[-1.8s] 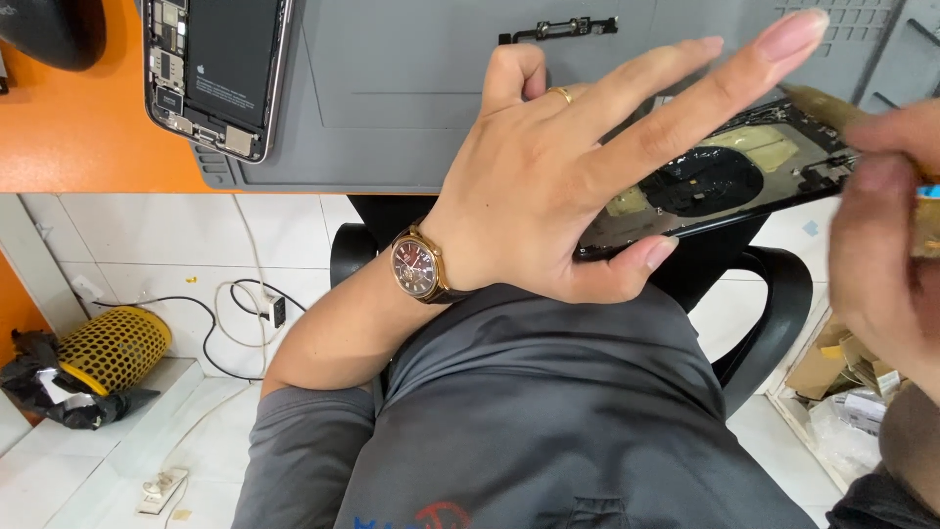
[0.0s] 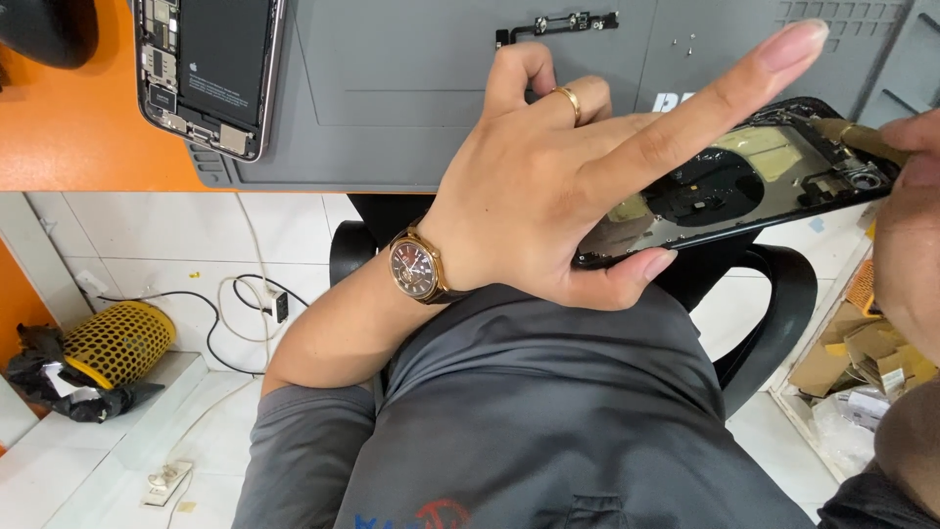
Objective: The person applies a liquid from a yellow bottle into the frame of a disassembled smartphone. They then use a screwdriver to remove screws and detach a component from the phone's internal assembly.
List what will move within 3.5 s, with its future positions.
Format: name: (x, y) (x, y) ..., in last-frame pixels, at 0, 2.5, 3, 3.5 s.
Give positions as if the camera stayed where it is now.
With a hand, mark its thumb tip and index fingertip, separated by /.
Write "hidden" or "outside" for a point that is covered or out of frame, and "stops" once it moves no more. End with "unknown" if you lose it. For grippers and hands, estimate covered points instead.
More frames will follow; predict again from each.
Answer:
left hand: (659, 254)/(742, 85) (625, 226)/(770, 196) (623, 223)/(771, 198) (632, 233)/(768, 191)

